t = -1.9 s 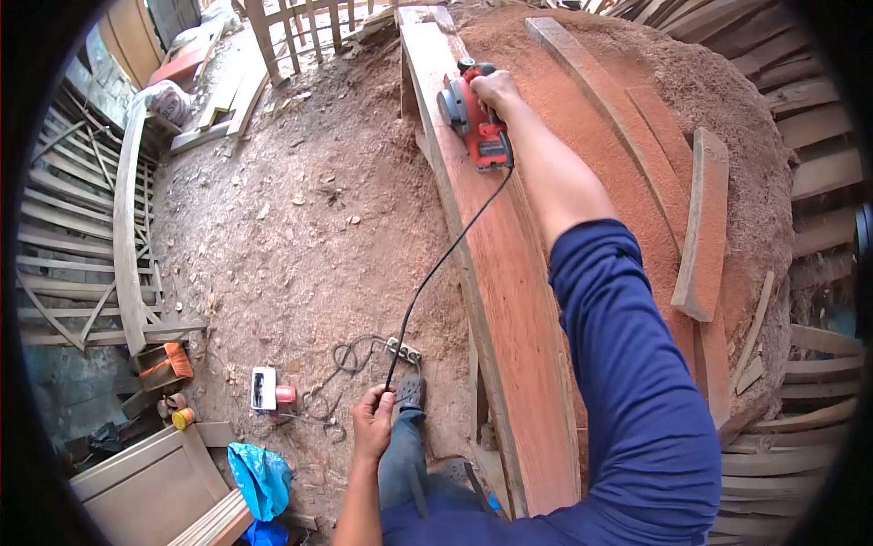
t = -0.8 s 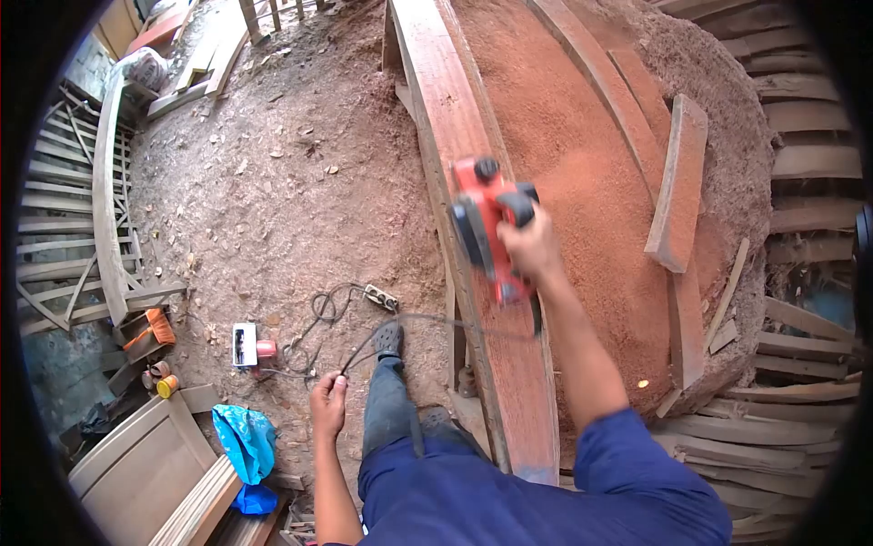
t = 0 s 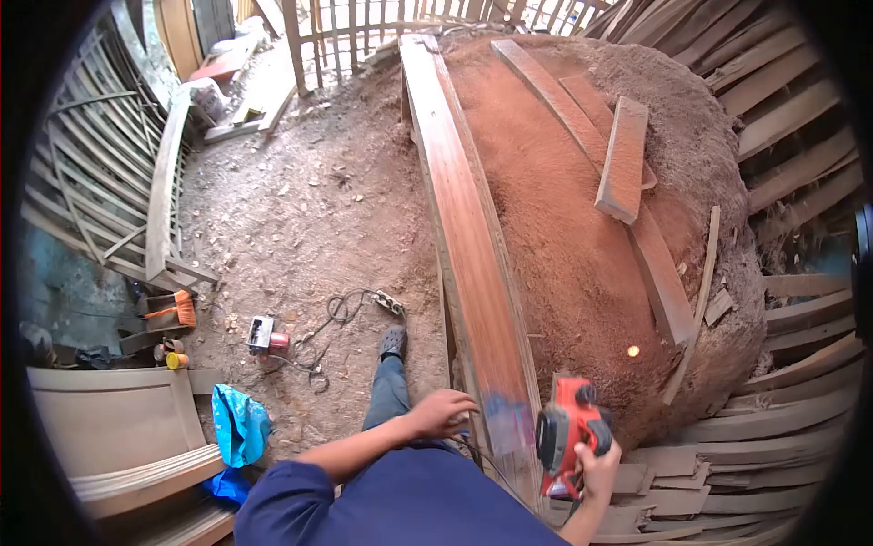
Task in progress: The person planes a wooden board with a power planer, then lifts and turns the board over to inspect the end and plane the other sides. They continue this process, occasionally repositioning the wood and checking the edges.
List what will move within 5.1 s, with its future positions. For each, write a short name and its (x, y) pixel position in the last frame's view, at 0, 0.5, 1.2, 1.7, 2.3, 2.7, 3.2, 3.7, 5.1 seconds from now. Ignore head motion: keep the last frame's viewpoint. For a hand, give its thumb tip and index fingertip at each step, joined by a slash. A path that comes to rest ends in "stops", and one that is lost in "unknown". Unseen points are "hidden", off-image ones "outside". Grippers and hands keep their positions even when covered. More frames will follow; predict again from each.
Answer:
red electric planer: (570, 437) (559, 511) (549, 508) (550, 526) (559, 499) (545, 504) (544, 503) (536, 493) (534, 492)
long reddish wooden board: (468, 239) (467, 255) (461, 245) (460, 243) (458, 240) (457, 239) (462, 257) (461, 255) (552, 233)
black power cord: (480, 450) (430, 385) stops
left hand: (467, 425)/(478, 411) (517, 458)/(525, 449) (537, 372)/(500, 338) (506, 334)/(450, 314) (504, 335)/(447, 312) (506, 343)/(441, 324) (507, 451)/(518, 424) (490, 432)/(476, 429) (597, 542)/(618, 469)
right hand: (579, 444)/(586, 431) (565, 517)/(572, 510) (551, 517)/(563, 504) (547, 534)/(560, 525) (559, 508)/(574, 496) (547, 515)/(559, 502) (546, 516)/(558, 505) (539, 507)/(547, 500) (530, 512)/(545, 498)

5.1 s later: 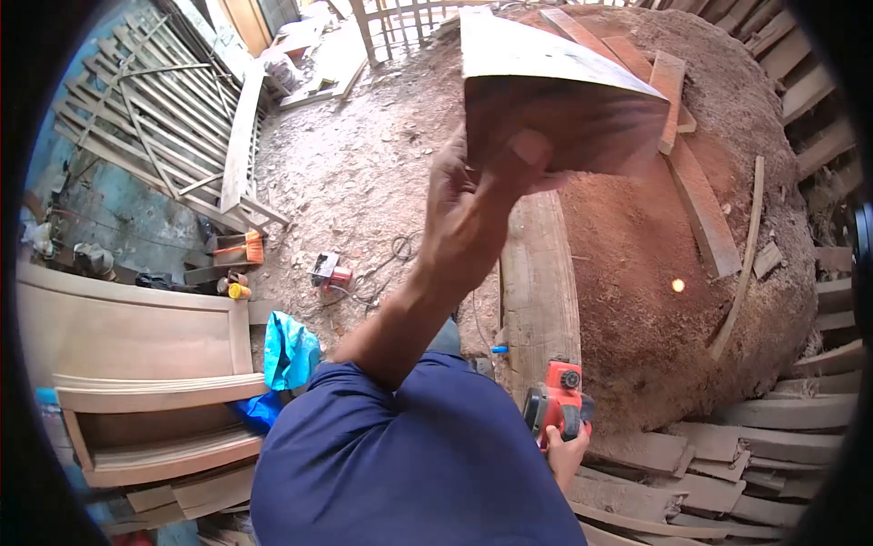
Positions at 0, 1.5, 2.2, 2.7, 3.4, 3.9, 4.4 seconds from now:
red electric planer: (559, 405) (563, 407) (564, 409) (565, 409) (591, 406) (574, 382) (553, 340)
long reddish wooden board: (539, 75) (411, 91) (395, 86) (442, 127) (518, 197) stops
black power cord: (477, 314) (477, 314) (477, 314) (477, 314) (516, 445) (514, 434) (508, 397)
left hand: (528, 142)/(545, 104) (421, 133)/(440, 89) (386, 131)/(417, 91) (452, 211)/(466, 162) (508, 401)/(514, 384) (483, 387)/(467, 382) (452, 359)/(447, 359)
right hand: (551, 428)/(571, 418) (552, 431)/(562, 424) (553, 430)/(566, 422) (553, 428)/(564, 425) (586, 437)/(595, 438) (575, 415)/(584, 405) (557, 360)/(566, 354)

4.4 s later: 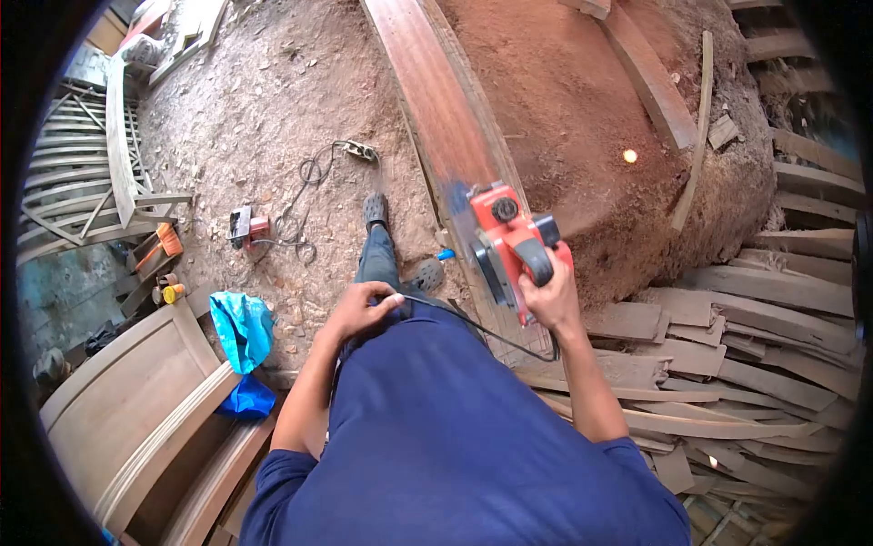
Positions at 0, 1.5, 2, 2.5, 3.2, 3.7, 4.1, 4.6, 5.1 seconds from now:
red electric planer: (513, 251) (470, 129) (436, 70) (486, 238) (418, 73) (479, 241) (409, 92) (438, 154) (470, 217)
black power cord: (477, 325) (427, 221) (377, 180) (452, 298) (368, 184) (436, 289) (369, 197) (385, 232) (432, 273)
left hand: (400, 300)/(395, 299) (348, 228)/(345, 234) (315, 220)/(320, 228) (385, 267)/(380, 268) (297, 230)/(305, 237) (370, 273)/(369, 273) (296, 232)/(300, 239) (319, 242)/(322, 247) (360, 250)/(359, 253)
right hand: (523, 275)/(531, 264) (483, 126)/(484, 114) (441, 58)/(443, 52) (491, 274)/(505, 253) (415, 57)/(422, 56) (480, 281)/(500, 256) (411, 80)/(413, 71) (441, 160)/(444, 141) (477, 249)/(486, 235)

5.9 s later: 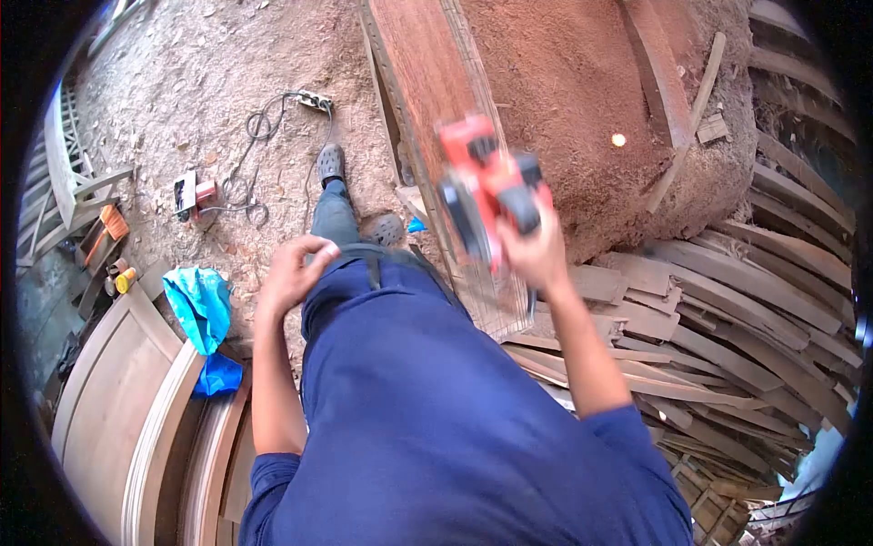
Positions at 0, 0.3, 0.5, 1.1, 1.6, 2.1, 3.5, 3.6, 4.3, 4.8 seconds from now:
red electric planer: (487, 195) (502, 263) (495, 229) (455, 66) (516, 261) (456, 62) (436, 127) (418, 82) (512, 283) (441, 84)
black power cord: (423, 266) (461, 302) (448, 289) (406, 166) (476, 300) (402, 146) (390, 201) (363, 166) (456, 295) (387, 171)
left hand: (330, 251)/(328, 250) (388, 277)/(382, 273) (354, 259)/(349, 255) (291, 217)/(293, 224) (405, 285)/(396, 279) (286, 180)/(286, 185) (285, 212)/(282, 213) (271, 206)/(269, 210) (398, 280)/(394, 275) (279, 210)/(277, 210)
right hand: (502, 219)/(510, 195) (512, 305)/(522, 295) (504, 267)/(516, 259) (466, 58)/(468, 53) (521, 301)/(535, 275) (464, 52)/(466, 39) (444, 146)/(461, 130) (424, 82)/(435, 64) (520, 324)/(530, 309) (448, 86)/(460, 73)

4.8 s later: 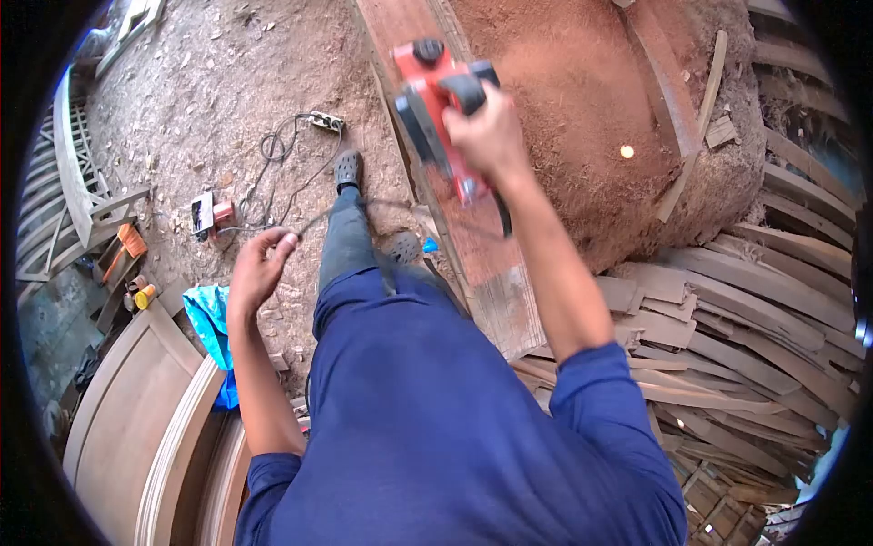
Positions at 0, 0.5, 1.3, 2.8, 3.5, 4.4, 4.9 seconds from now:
red electric planer: (443, 116) (535, 284) (480, 110) (553, 347) (531, 341) (529, 334) (527, 328)
long reddish wooden board: (406, 34) (406, 34) (406, 34) (401, 45) (390, 91) outside outside
black power cord: (396, 205) (463, 319) (416, 214) (404, 233) stops
left hand: (295, 241)/(294, 240) (408, 292)/(403, 288) (308, 225)/(307, 228) (471, 264)/(436, 241) (459, 376)/(429, 290) outside unknown
right hand: (450, 118)/(462, 103) (546, 321)/(556, 308) (485, 114)/(490, 101) (557, 359)/(567, 345) (534, 354)/(543, 334) stops

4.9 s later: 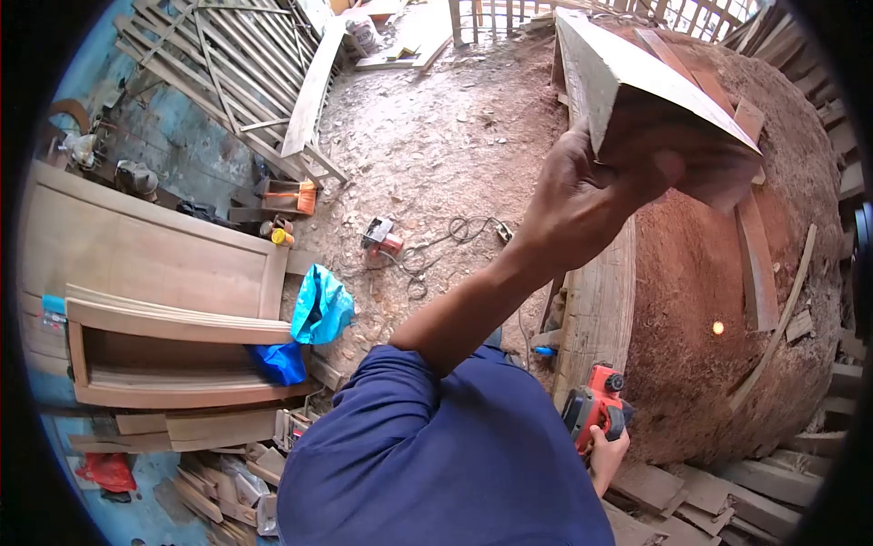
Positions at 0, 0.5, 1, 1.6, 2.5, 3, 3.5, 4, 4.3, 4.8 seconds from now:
red electric planer: (596, 409) (604, 417) (612, 417) (597, 409) (606, 416) (631, 416) (632, 252) (598, 166) (586, 110) (576, 63)
long reddish wooden board: (648, 102) (571, 90) (577, 84) (650, 107) (640, 171) (603, 192) stops
black power cord: (524, 332) (524, 332) (524, 332) (524, 332) (524, 332) (547, 407) (579, 388) (549, 303) (553, 251) (562, 178)
left hand: (674, 168)/(672, 141) (585, 135)/(594, 107) (578, 133)/(586, 105) (675, 173)/(666, 147) (636, 301)/(637, 281) (556, 401)/(552, 380) (547, 310)/(536, 311) (509, 212)/(497, 217) (500, 178)/(491, 188) (507, 153)/(509, 166)
right hand: (595, 431)/(606, 420) (597, 429)/(613, 421) (606, 430)/(614, 424) (594, 430)/(610, 422) (609, 436)/(619, 430) (631, 437)/(642, 435) (643, 276)/(650, 266) (600, 176)/(608, 176) (592, 110)/(598, 112) (579, 53)/(580, 57)

